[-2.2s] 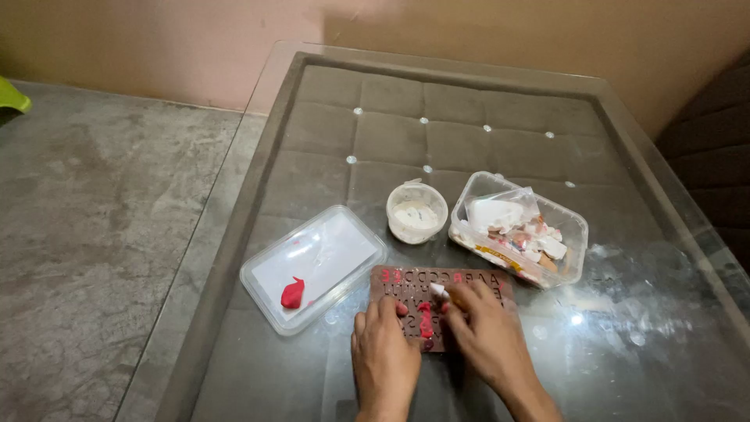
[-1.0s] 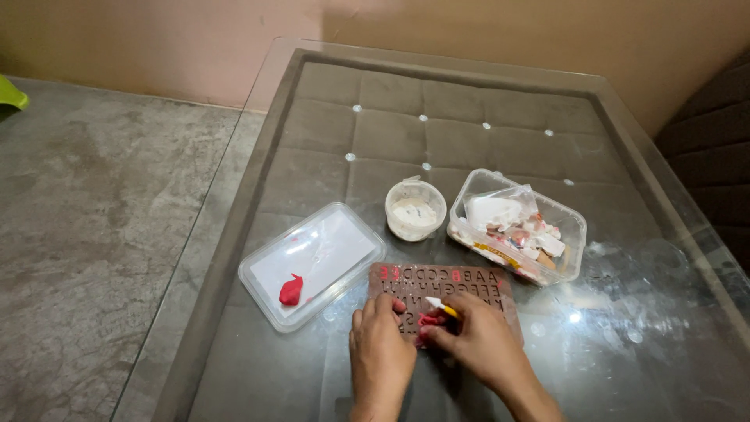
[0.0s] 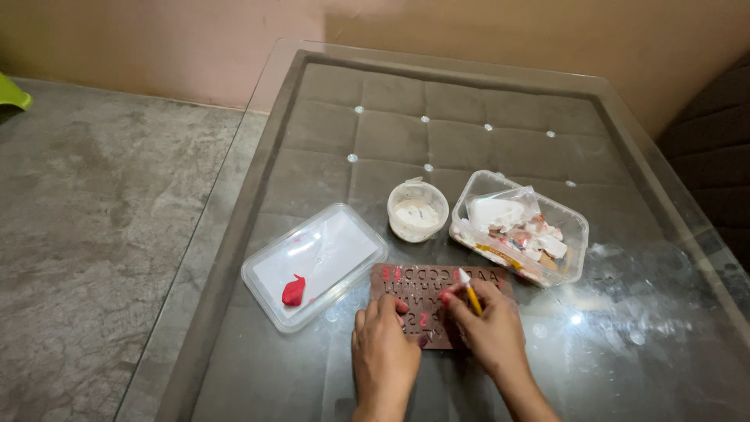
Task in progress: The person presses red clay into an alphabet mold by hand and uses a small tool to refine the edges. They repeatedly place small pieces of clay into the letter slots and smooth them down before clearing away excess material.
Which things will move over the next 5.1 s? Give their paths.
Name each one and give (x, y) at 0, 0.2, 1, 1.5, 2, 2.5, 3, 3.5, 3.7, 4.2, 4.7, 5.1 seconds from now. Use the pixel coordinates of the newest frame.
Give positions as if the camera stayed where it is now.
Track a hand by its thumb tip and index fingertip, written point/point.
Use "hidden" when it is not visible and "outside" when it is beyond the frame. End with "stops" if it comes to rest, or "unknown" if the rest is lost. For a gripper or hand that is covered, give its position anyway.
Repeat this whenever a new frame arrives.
yellow sculpting tool with white tip: (473, 299) (504, 289) (531, 228) (525, 212) (455, 191) (425, 207) (424, 201) (476, 178) (508, 215) (479, 294) (446, 302) (434, 308)
small piece of red clay: (445, 298) (473, 282) (494, 246) (505, 225) (438, 202) (443, 196) (448, 189) (453, 182) (479, 218) (455, 292) (420, 318) (410, 319)
left hand: (417, 337)/(403, 307) (433, 306)/(417, 280) (380, 259)/(405, 234) (377, 256)/(399, 230) (348, 243)/(375, 218) (354, 246)/(376, 225) (365, 248)/(381, 231) (375, 261)/(383, 249) (385, 286)/(378, 279) (388, 319)/(373, 287) (391, 313)/(395, 310) (398, 311)/(395, 312)
right hand: (450, 299)/(454, 300) (479, 284)/(477, 265) (523, 239)/(536, 240) (500, 229)/(515, 229) (439, 204)/(446, 199) (433, 216)/(436, 207) (426, 210)/(433, 204) (459, 185)/(453, 187) (482, 218)/(471, 222) (456, 291)/(448, 286) (426, 319)/(432, 308) (421, 323)/(427, 307)

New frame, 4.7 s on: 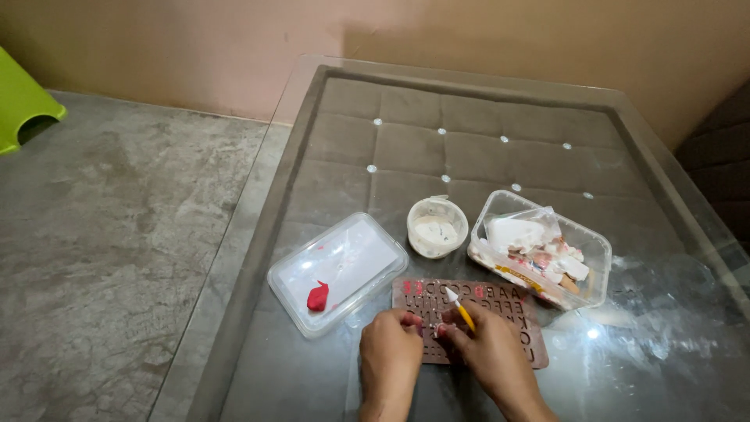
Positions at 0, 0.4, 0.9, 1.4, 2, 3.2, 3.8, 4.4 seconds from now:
yellow sculpting tool with white tip: (465, 315) (453, 320) (472, 302) (459, 336) (457, 334) (459, 330) (456, 320) (464, 326)
left hand: (410, 324)/(414, 321) (417, 323)/(414, 324) (429, 328)/(403, 321) (410, 319)/(407, 326) (411, 323)/(407, 320) (428, 340)/(408, 321) (429, 341)/(408, 322) (423, 346)/(409, 322)
right hand: (445, 331)/(451, 321) (441, 336)/(446, 319) (475, 303)/(468, 293) (458, 340)/(463, 322) (459, 344)/(463, 328) (458, 334)/(461, 320) (454, 322)/(457, 311) (459, 332)/(458, 317)

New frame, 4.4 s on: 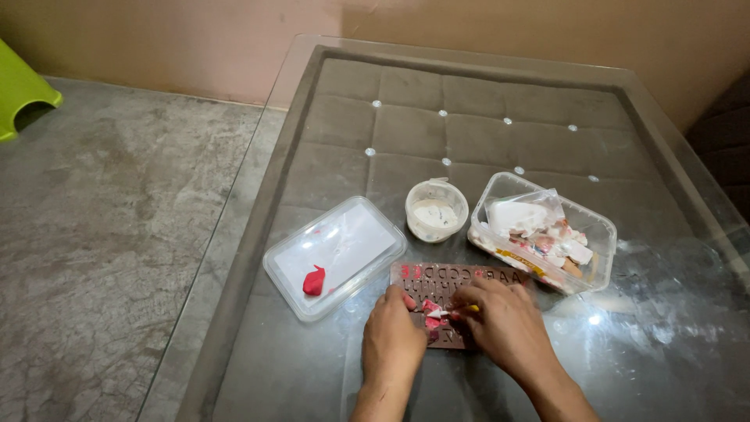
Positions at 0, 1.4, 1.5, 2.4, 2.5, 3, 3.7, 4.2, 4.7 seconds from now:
yellow sculpting tool with white tip: (463, 309) (477, 295) (471, 306) (456, 301) (453, 294) (460, 324) (463, 315) (457, 285) (446, 287)
right hand: (457, 315)/(457, 300) (475, 300)/(473, 287) (466, 311)/(463, 300) (452, 303)/(454, 291) (459, 297)/(466, 290) (461, 324)/(469, 322) (465, 317)/(473, 305) (441, 310)/(448, 274) (439, 303)/(441, 289)

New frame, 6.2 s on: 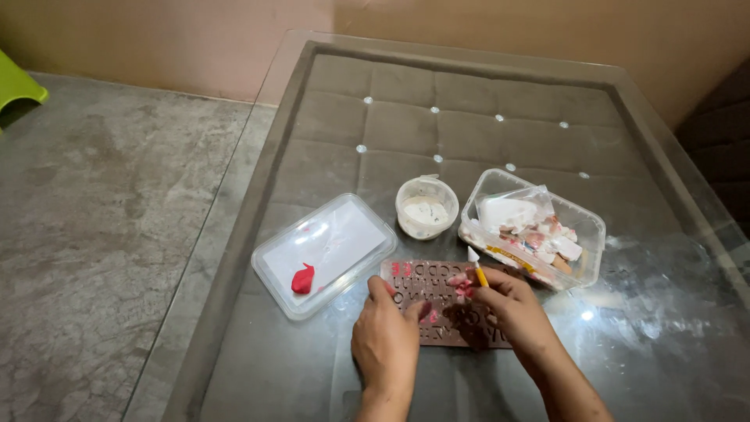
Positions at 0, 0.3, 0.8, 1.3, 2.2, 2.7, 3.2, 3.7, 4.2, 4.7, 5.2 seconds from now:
yellow sculpting tool with white tip: (480, 275) (479, 282) (478, 283) (460, 286) (440, 290) (453, 284) (499, 267) (548, 259) (533, 257) (474, 273) (446, 288)
small piece of red clay: (461, 285) (455, 289) (453, 295) (439, 295) (428, 311) (436, 295) (472, 276) (513, 255) (506, 257) (444, 279) (424, 297)
left hand: (422, 304)/(384, 294) (430, 309)/(385, 292) (401, 293)/(372, 293) (412, 308)/(377, 297) (401, 300)/(377, 296) (412, 308)/(379, 293) (389, 274)/(373, 280) (391, 272)/(384, 278) (375, 268)/(375, 274) (379, 283)/(371, 289) (378, 308)/(369, 303)
right hand: (476, 296)/(456, 286) (458, 292)/(450, 286) (455, 298)/(449, 289) (441, 295)/(436, 294) (427, 310)/(437, 293) (436, 298)/(440, 289) (478, 275)/(467, 267) (528, 257)/(515, 258) (512, 260)/(496, 250) (450, 276)/(440, 276) (424, 300)/(424, 296)

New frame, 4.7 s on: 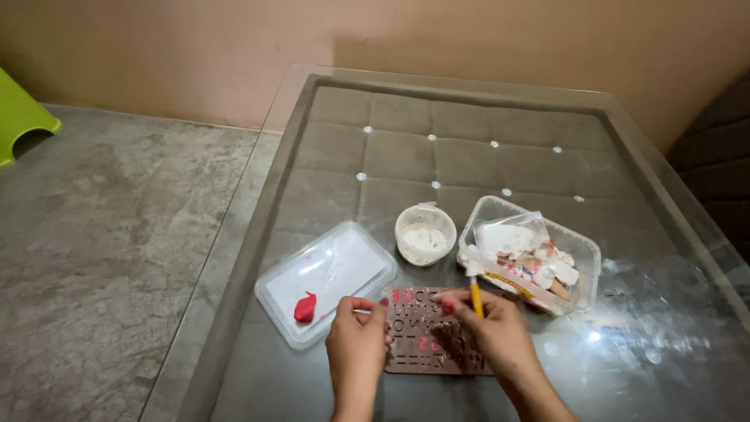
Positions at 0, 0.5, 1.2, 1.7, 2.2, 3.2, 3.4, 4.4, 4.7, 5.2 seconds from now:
yellow sculpting tool with white tip: (476, 298) (449, 312) (425, 330) (452, 305) (448, 320) (442, 320) (450, 319) (436, 325) (446, 307) (456, 306)
small piece of red clay: (446, 304) (425, 322) (407, 346) (417, 332) (414, 334) (411, 329) (421, 333) (413, 347) stops
left hand: (382, 307)/(374, 314) (381, 333)/(373, 328) (384, 339)/(373, 326) (411, 321)/(426, 326) (407, 326)/(406, 307) (406, 327)/(400, 304) (390, 321)/(396, 315) (409, 354)/(385, 344) (414, 349)/(379, 331) (410, 344)/(374, 327)
right hand: (453, 301)/(442, 300) (428, 324)/(427, 321) (416, 346)/(421, 330) (422, 331)/(429, 307) (435, 335)/(424, 317) (429, 335)/(421, 317) (430, 332)/(434, 322) (422, 346)/(420, 330) (424, 342)/(444, 319) (457, 299)/(440, 301)

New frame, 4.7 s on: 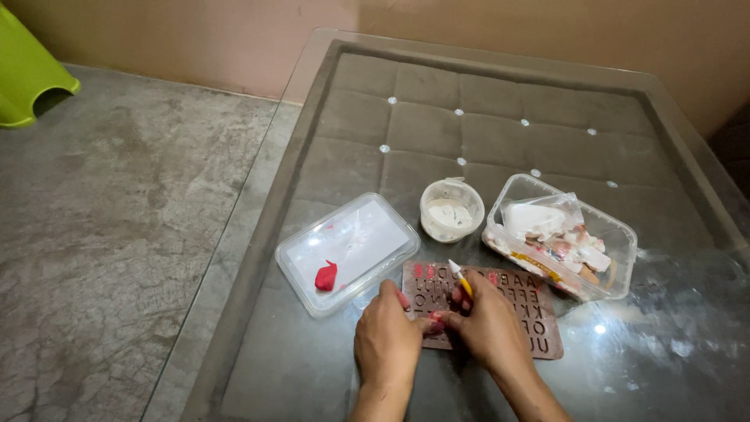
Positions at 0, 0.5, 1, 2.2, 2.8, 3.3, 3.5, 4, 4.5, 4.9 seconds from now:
yellow sculpting tool with white tip: (465, 285) (476, 284) (462, 320) (455, 310) (457, 313) (457, 314) (457, 319) (455, 319) (456, 329) (454, 317)
left hand: (431, 324)/(397, 305) (427, 320)/(392, 300) (429, 320)/(392, 299) (432, 322)/(393, 300) (432, 330)/(395, 303) (427, 328)/(393, 304) (426, 330)/(392, 305) (413, 330)/(392, 301) stops
right hand: (442, 318)/(463, 297) (478, 277)/(460, 279) (457, 326)/(466, 309) (451, 313)/(458, 303) (453, 317)/(454, 306) (453, 318)/(458, 309) (456, 326)/(455, 309) (453, 324)/(456, 311) (454, 332)/(454, 317) (454, 319)/(459, 310)

